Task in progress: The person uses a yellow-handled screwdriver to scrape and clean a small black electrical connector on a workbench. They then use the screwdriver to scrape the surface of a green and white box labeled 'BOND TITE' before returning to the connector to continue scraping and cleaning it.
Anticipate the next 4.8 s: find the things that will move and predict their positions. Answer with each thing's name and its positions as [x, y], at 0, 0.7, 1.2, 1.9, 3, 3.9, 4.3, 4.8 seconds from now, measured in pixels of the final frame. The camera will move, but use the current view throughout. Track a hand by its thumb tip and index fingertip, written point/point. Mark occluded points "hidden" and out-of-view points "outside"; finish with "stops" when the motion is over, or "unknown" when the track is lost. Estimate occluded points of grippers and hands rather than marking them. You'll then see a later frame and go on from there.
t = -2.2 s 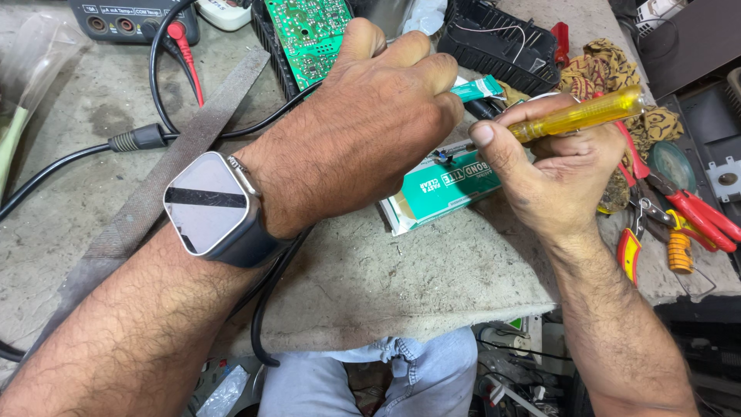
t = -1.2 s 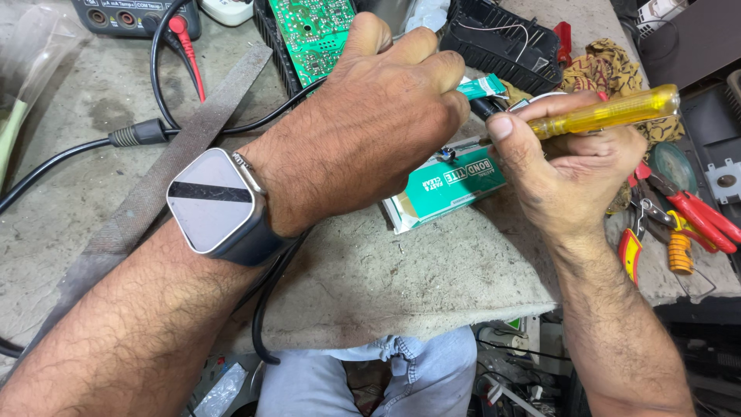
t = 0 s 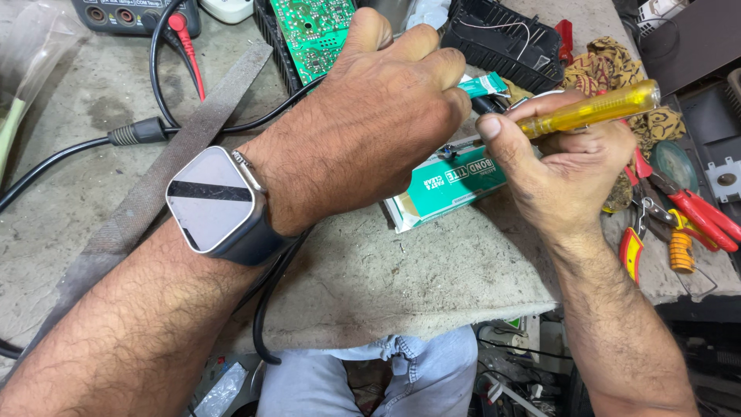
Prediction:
yellow-handled screwdriver: [564, 119] [584, 114] [576, 113] [575, 105] [583, 114] stops
left hand: [427, 127]/[437, 122] [423, 119]/[433, 111] [437, 127]/[433, 111] [440, 123]/[429, 116] [454, 123]/[438, 122] [450, 126]/[440, 123] [436, 130]/[430, 125] [432, 130]/[424, 129]
right hand: [496, 117]/[512, 120] [512, 113]/[529, 114] [508, 115]/[523, 115] [510, 109]/[520, 109] [515, 121]/[524, 124] [515, 121]/[524, 122] [519, 119]/[530, 121] [514, 123]/[525, 126]

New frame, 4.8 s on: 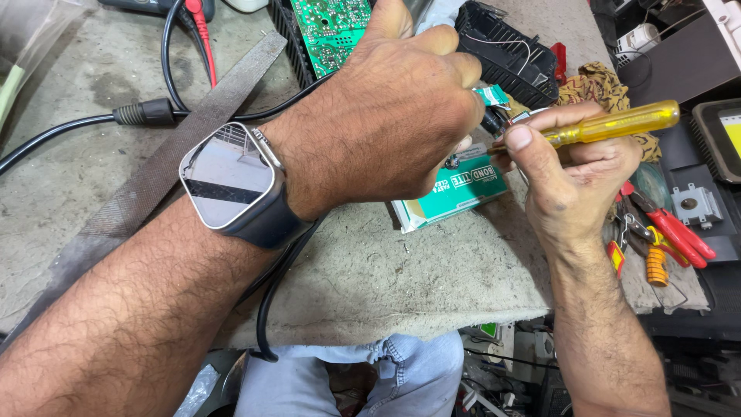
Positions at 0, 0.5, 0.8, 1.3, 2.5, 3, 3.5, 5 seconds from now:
yellow-handled screwdriver: [581, 132] [581, 129] [581, 127] [580, 126] [565, 130] [574, 128] [571, 129] [570, 140]
left hand: [436, 134]/[430, 133] [432, 145]/[430, 136] [427, 153]/[427, 141] [432, 140]/[428, 141] [424, 148]/[424, 145] [423, 145]/[417, 145] [430, 144]/[421, 148] [415, 168]/[422, 145]
right hand: [514, 134]/[524, 137] [513, 130]/[523, 135] [517, 126]/[527, 128] [511, 125]/[521, 126] [499, 128]/[513, 133] [504, 124]/[516, 130] [502, 129]/[517, 132] [503, 138]/[518, 137]

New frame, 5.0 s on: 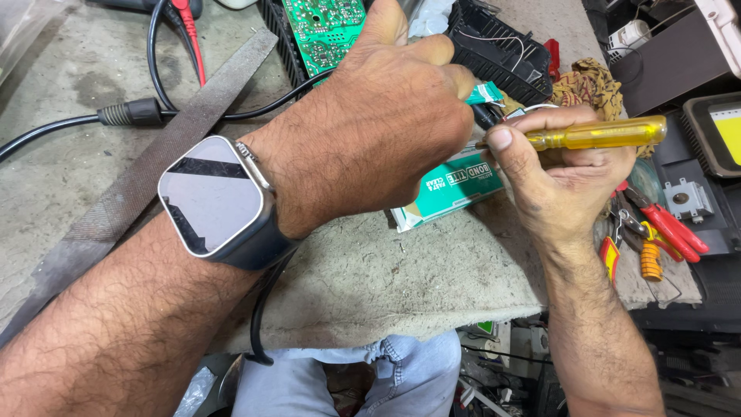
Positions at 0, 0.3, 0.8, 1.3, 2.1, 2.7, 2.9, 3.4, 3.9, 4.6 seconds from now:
yellow-handled screwdriver: [565, 138] [561, 135] [579, 132] [633, 123] [551, 222] [522, 232] [513, 227] [504, 221] stops
black cable with small connector: hidden hidden [445, 154] [461, 132] [485, 134] [484, 135] [484, 136] [486, 139] stops
left hand: [410, 167]/[417, 144] [414, 163]/[419, 142] [422, 142]/[413, 137] [433, 129]/[420, 114] [439, 160]/[418, 130] [440, 163]/[418, 135] [441, 163]/[418, 136] [442, 163]/[416, 143] [449, 165]/[422, 148] [446, 165]/[422, 144]
right hand: [498, 136]/[514, 135] [499, 132]/[514, 133] [515, 124]/[528, 129] [613, 128]/[587, 126] [578, 256]/[554, 221] [510, 238]/[518, 211] [507, 234]/[511, 212] [496, 232]/[502, 209] [497, 236]/[499, 214] [508, 230]/[501, 217]

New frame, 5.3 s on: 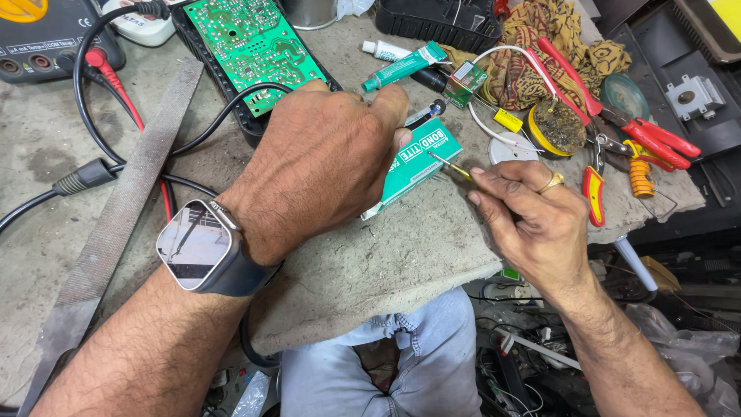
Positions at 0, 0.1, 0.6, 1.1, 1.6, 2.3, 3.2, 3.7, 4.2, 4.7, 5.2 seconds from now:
yellow-handled screwdriver: [475, 181] [476, 182] [492, 191] [469, 201] [476, 199] [462, 194] [515, 140] [538, 112] [524, 56] [486, 88] [475, 95]
black cable with small connector: [437, 108] [437, 108] [437, 109] [438, 108] [439, 109] [438, 109] [438, 155] [425, 120] [410, 115] [419, 126] [423, 125]
left hand: [406, 139]/[378, 125] [406, 140]/[378, 126] [405, 142]/[377, 125] [407, 139]/[379, 121] [407, 140]/[383, 119] [404, 140]/[376, 125] [383, 133]/[377, 125] [411, 87]/[374, 95] [389, 80]/[363, 88] [404, 93]/[376, 85] [406, 87]/[379, 81]
right hand: [473, 198]/[476, 173] [474, 199]/[478, 174] [494, 201]/[501, 176] [466, 212]/[474, 191] [471, 207]/[479, 190] [463, 204]/[465, 187] [532, 133]/[516, 126] [545, 120]/[549, 102] [523, 69]/[531, 48] [478, 102]/[487, 84] [468, 110]/[477, 89]

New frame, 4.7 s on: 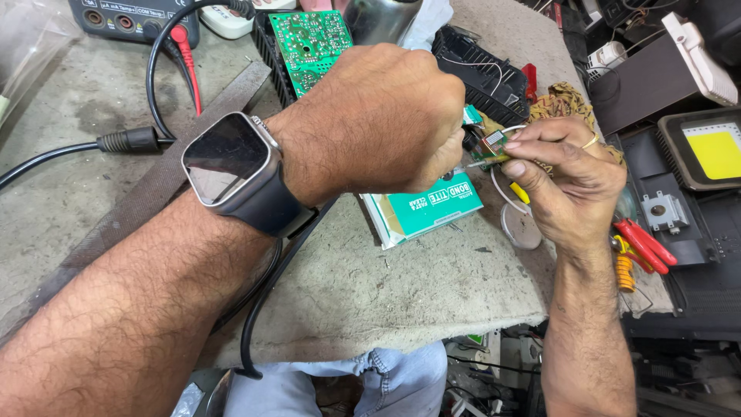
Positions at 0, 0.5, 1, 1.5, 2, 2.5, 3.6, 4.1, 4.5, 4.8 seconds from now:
yellow-handled screwdriver: [509, 158] [498, 161] [502, 161] [522, 155] [549, 126] [480, 77] [531, 95] [525, 222] [526, 228] [525, 251]
black cable with small connector: [447, 175] [451, 175] [453, 174] [457, 172] [456, 137] hidden [420, 233] [353, 266] [348, 256] [347, 262]
left hand: [441, 142]/[417, 128] [445, 138]/[421, 125] [454, 136]/[420, 125] [454, 133]/[421, 124] [444, 104]/[404, 120] [428, 118]/[385, 128] [365, 191]/[345, 183] [377, 204]/[377, 179] [383, 202]/[381, 169] [392, 215]/[384, 155]
right hand: [499, 168]/[512, 154] [488, 172]/[501, 156] [492, 172]/[508, 159] [512, 167]/[530, 154] [564, 122]/[541, 113] [445, 123]/[465, 48] [570, 75]/[532, 87] [532, 251]/[547, 240] [545, 240]/[551, 237] [542, 251]/[541, 250]

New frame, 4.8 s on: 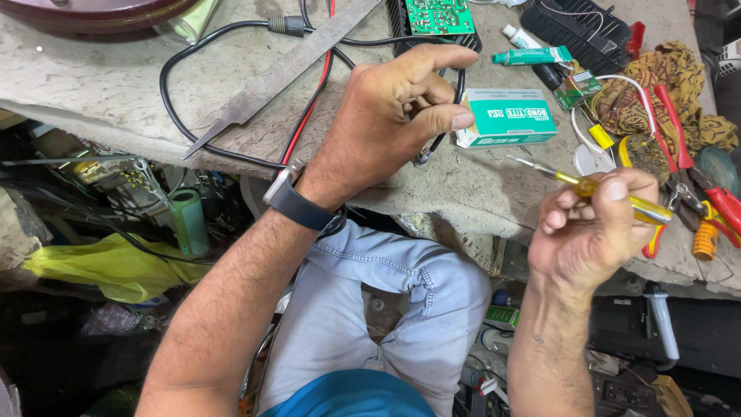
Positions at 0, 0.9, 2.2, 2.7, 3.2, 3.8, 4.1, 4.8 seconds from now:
yellow-handled screwdriver: [591, 189] [508, 204] [476, 225] [480, 231] [481, 232] [477, 232] [477, 228] [504, 219]
black cable with small connector: [423, 156] [426, 157] [440, 156] [441, 158] [440, 160] [437, 163] [435, 163] [424, 160]
left hand: [469, 118]/[473, 58] [465, 120]/[471, 76] [475, 118]/[450, 106] [474, 118]/[449, 107] [474, 118]/[448, 106] [472, 117]/[446, 107] [471, 117]/[445, 107] [441, 109]/[433, 94]
right hand: [609, 186]/[609, 191] [505, 199]/[514, 194] [461, 206]/[481, 205] [462, 210]/[483, 210] [462, 212]/[486, 211] [460, 215]/[482, 212] [460, 214]/[480, 209] [496, 213]/[509, 204]

